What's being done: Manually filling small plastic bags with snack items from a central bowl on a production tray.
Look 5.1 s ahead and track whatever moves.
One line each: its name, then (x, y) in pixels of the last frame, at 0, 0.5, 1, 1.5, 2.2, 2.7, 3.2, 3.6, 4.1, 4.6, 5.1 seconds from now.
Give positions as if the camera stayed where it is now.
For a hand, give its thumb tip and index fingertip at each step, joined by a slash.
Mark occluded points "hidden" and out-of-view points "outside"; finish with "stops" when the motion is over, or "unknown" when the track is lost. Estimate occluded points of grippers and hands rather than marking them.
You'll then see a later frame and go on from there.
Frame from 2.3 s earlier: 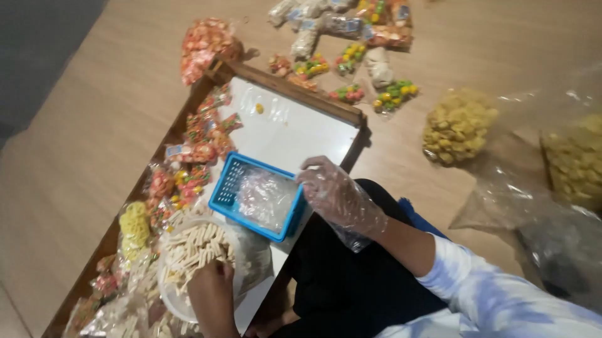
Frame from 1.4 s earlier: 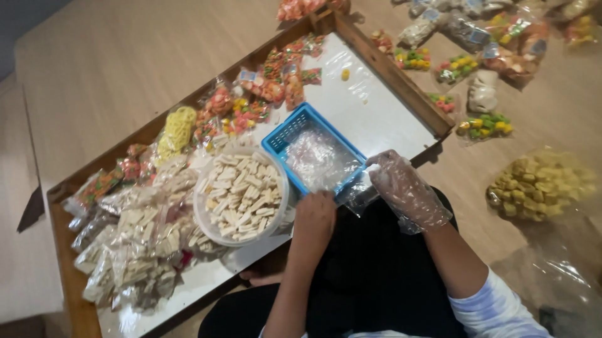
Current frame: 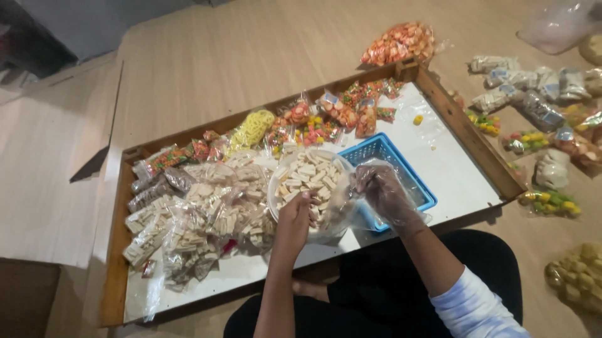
small clear plastic bag: (334, 202) (325, 191) (331, 187) (329, 188) (318, 189) (313, 192) (326, 185) (329, 199) (316, 194) (321, 190) (313, 190)
left hand: (304, 192)/(318, 194) (294, 192)/(312, 190) (313, 198)/(309, 194) (325, 202)/(329, 193) (328, 202)/(325, 203) (319, 203)/(314, 210) (315, 203)/(314, 214) (342, 224)/(339, 236) (293, 200)/(284, 179) (306, 204)/(298, 186) (295, 204)/(274, 181)
right hand: (373, 174)/(363, 191) (361, 176)/(358, 187) (338, 182)/(347, 176) (324, 184)/(331, 186) (324, 192)/(326, 185) (321, 216)/(328, 207) (342, 191)/(337, 188) (333, 194)/(333, 181) (352, 199)/(336, 162) (361, 182)/(357, 161) (345, 180)/(342, 161)

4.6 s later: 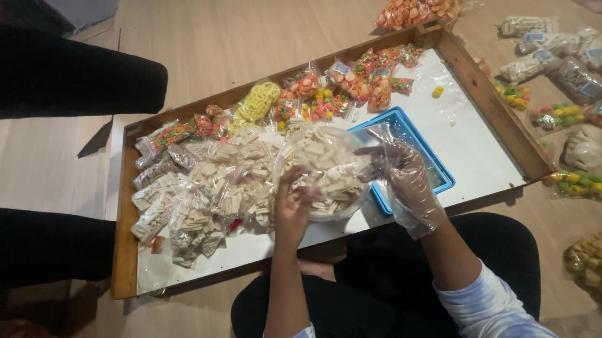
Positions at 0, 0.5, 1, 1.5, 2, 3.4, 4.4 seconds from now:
small clear plastic bag: (329, 174) (321, 173) (309, 194) (309, 202) (300, 188) (307, 187) (246, 204)
left hand: (314, 189)/(304, 168) (301, 188)/(278, 163) (325, 204)/(301, 171) (324, 225)/(311, 185) (320, 204)/(285, 173) (325, 194)/(302, 169) (214, 206)/(220, 175)
right hand: (374, 166)/(370, 141) (357, 164)/(354, 142) (332, 195)/(329, 179) (332, 178)/(334, 171) (332, 185)/(323, 167) (329, 178)/(324, 167) (321, 183)/(323, 174)

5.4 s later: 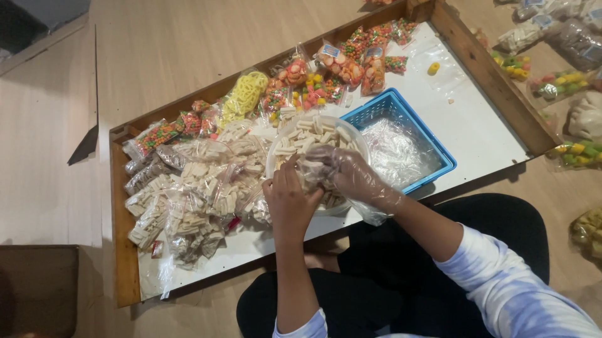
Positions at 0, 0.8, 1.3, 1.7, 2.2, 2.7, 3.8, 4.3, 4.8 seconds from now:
small clear plastic bag: (309, 178) (244, 209) (253, 209) (260, 205) (302, 177) (307, 176) (240, 206) (286, 187) (295, 182)
left hand: (319, 190)/(297, 157) (201, 234)/(208, 185) (244, 205)/(237, 181) (278, 202)/(241, 178) (316, 188)/(292, 154) (316, 191)/(295, 155) (224, 198)/(195, 190) (302, 183)/(273, 159) (312, 187)/(281, 157)
right hand: (309, 167)/(310, 162) (317, 167)/(320, 161) (319, 194)/(315, 182) (323, 173)/(315, 170) (311, 165)/(306, 160) (307, 170)/(302, 165) (310, 194)/(304, 177) (313, 184)/(315, 173) (304, 173)/(301, 162)

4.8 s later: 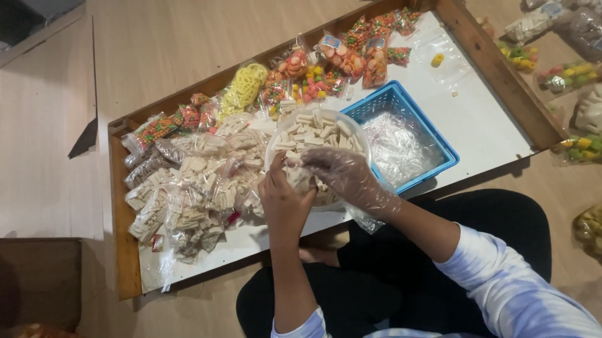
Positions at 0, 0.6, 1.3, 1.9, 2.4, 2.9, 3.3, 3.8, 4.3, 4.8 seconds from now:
small clear plastic bag: (297, 178) (246, 210) (250, 207) (290, 183) (292, 179) (296, 183) (295, 182) (291, 184) (291, 186) (292, 194)
left hand: (315, 183)/(283, 153) (213, 216)/(203, 182) (240, 203)/(217, 171) (307, 183)/(272, 156) (305, 185)/(271, 156) (316, 197)/(286, 156) (312, 195)/(280, 158) (311, 196)/(276, 159) (309, 194)/(272, 158) (313, 202)/(272, 163)
right hand: (306, 170)/(304, 158) (330, 144)/(326, 143) (327, 147)/(326, 143) (313, 166)/(314, 158) (307, 151)/(299, 143) (306, 180)/(305, 162) (300, 176)/(297, 171) (306, 193)/(306, 190) (307, 190)/(313, 192) (309, 194)/(309, 190)

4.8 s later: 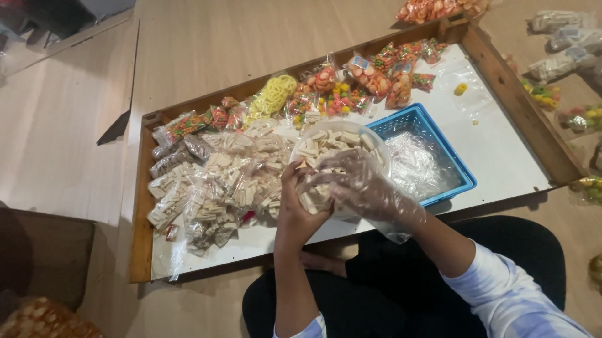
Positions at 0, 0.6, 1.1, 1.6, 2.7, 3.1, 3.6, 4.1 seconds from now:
small clear plastic bag: (315, 192) (321, 215) (342, 199) (346, 202) (365, 204) (358, 203) (352, 204) (336, 207)
left hand: (334, 202)/(301, 160) (335, 223)/(310, 170) (327, 188)/(320, 174) (326, 188)/(307, 170) (356, 198)/(332, 175) (350, 198)/(330, 177) (337, 193)/(331, 201) (335, 204)/(330, 188)
right hand: (332, 194)/(331, 191) (348, 197)/(330, 191) (353, 174)/(350, 170) (346, 178)/(346, 177) (378, 194)/(372, 194) (375, 187)/(372, 185) (368, 182)/(368, 185) (375, 171)/(369, 168)

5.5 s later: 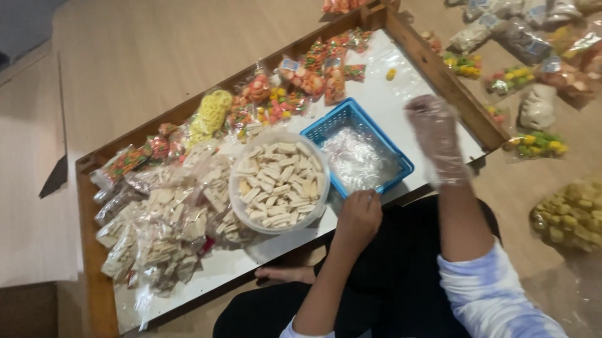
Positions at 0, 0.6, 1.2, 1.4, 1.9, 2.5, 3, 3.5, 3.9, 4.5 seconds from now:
small clear plastic bag: hidden hidden (350, 143) (347, 150) (341, 210) (300, 263) (286, 263) (287, 230) (281, 199) (262, 176)
left hand: (381, 203)/(379, 194) (343, 156)/(341, 144) (347, 161)/(348, 142) (357, 164)/(358, 149) (355, 214)/(335, 199) (328, 327)/(290, 227) (246, 235)/(245, 232) (253, 222)/(239, 220) (259, 223)/(253, 209) (288, 201)/(244, 147)
right hand: (403, 114)/(400, 108) (393, 108)/(392, 109) (391, 110)/(385, 109) (390, 128)/(392, 129) (330, 200)/(342, 192) (296, 263)/(292, 250) (281, 235)/(291, 248) (303, 194)/(309, 197) (306, 170)/(308, 167) (263, 161)/(261, 162)

